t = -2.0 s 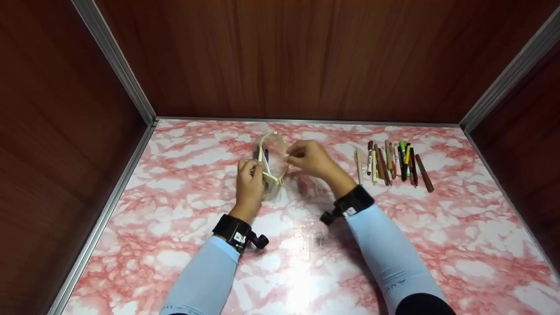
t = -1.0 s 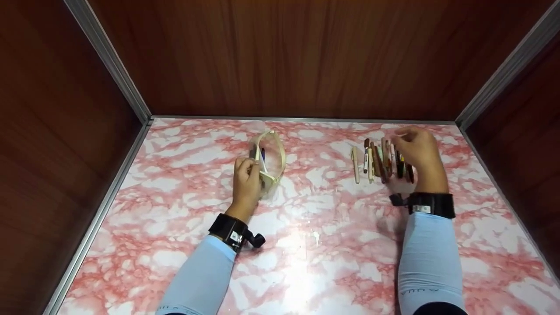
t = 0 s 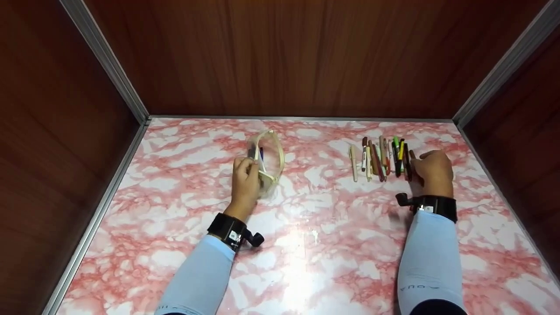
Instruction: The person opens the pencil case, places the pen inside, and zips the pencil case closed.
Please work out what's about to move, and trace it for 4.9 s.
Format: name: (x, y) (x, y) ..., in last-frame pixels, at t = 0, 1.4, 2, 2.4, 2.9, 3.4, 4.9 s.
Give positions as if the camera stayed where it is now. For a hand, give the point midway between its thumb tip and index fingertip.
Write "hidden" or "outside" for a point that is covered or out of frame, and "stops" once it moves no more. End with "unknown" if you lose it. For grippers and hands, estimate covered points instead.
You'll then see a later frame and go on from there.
brown pen: (416, 166) (402, 132) (345, 129) (308, 139) (274, 151) hidden (267, 160)
right hand: (421, 157) (405, 126) (351, 122) (315, 132) (280, 147) (273, 156) (401, 135)

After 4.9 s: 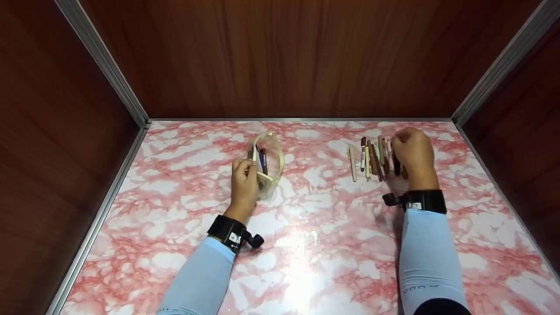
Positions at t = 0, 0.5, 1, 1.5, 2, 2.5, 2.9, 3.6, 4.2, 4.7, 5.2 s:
slim black pen: (406, 162) (406, 162) (406, 161) (410, 165) (413, 158) (406, 143) (386, 133) (298, 140) (268, 161) stops
right hand: (399, 134) (418, 148) (409, 160) (412, 167) (413, 154) (410, 137) (389, 128) (305, 135) (277, 152) (324, 141) (381, 131)

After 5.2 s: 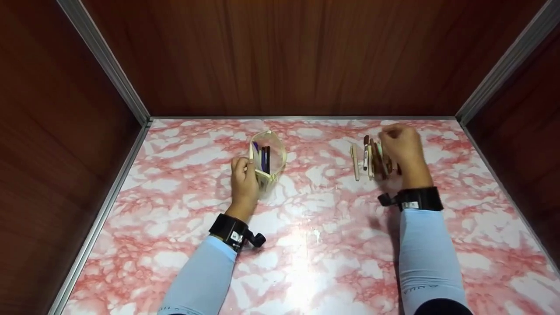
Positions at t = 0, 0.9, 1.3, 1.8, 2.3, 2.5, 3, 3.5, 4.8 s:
yellow and black pen: (406, 156) (406, 156) (406, 157) (408, 158) (407, 144) (402, 134) (347, 132) (288, 143) (262, 161)
right hand: (384, 130) (418, 153) (411, 161) (412, 165) (411, 143) (405, 129) (359, 120) (296, 132) (356, 132)

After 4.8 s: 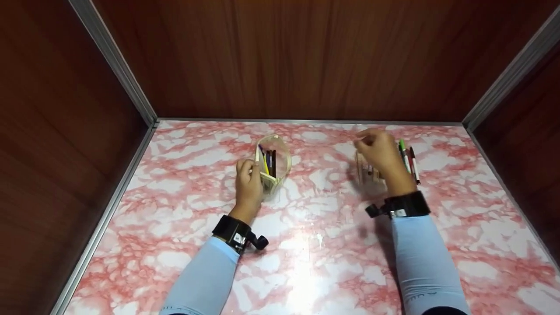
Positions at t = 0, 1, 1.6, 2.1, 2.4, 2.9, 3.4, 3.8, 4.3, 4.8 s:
white pen with black cap: (415, 165) (415, 165) (415, 165) (413, 166) (418, 160) (397, 140) (341, 144) (296, 149) (271, 164) (269, 166)
right hand: (360, 137) (423, 159) (413, 169) (416, 165) (420, 155) (410, 125) (349, 129) (306, 137) (280, 154) (328, 148)

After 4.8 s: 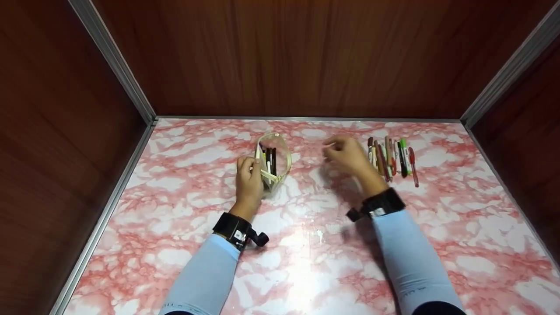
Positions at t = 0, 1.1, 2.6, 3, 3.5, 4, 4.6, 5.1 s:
red pen: (414, 166) (414, 166) (413, 162) (413, 147) (392, 131) (349, 129) (293, 145) (273, 161)
right hand: (328, 145) (418, 144) (413, 164) (421, 135) (406, 118) (358, 119) (301, 135) (283, 153)

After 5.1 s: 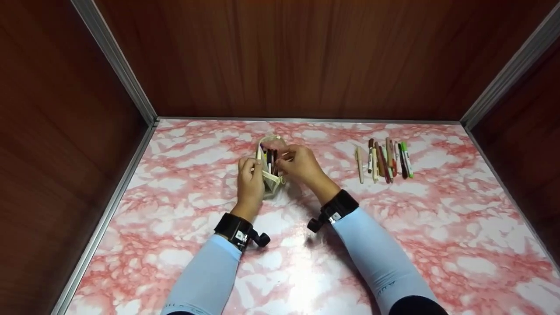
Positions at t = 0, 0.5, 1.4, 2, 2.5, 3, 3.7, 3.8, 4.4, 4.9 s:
white pen with green cap: (408, 160) (408, 160) (408, 160) (408, 160) (407, 160) (408, 160) (414, 146) (412, 143) (390, 129) (347, 135)
right hand: (284, 154) (326, 147) (405, 139) (421, 153) (415, 162) (414, 165) (419, 141) (421, 135) (403, 118) (358, 124)

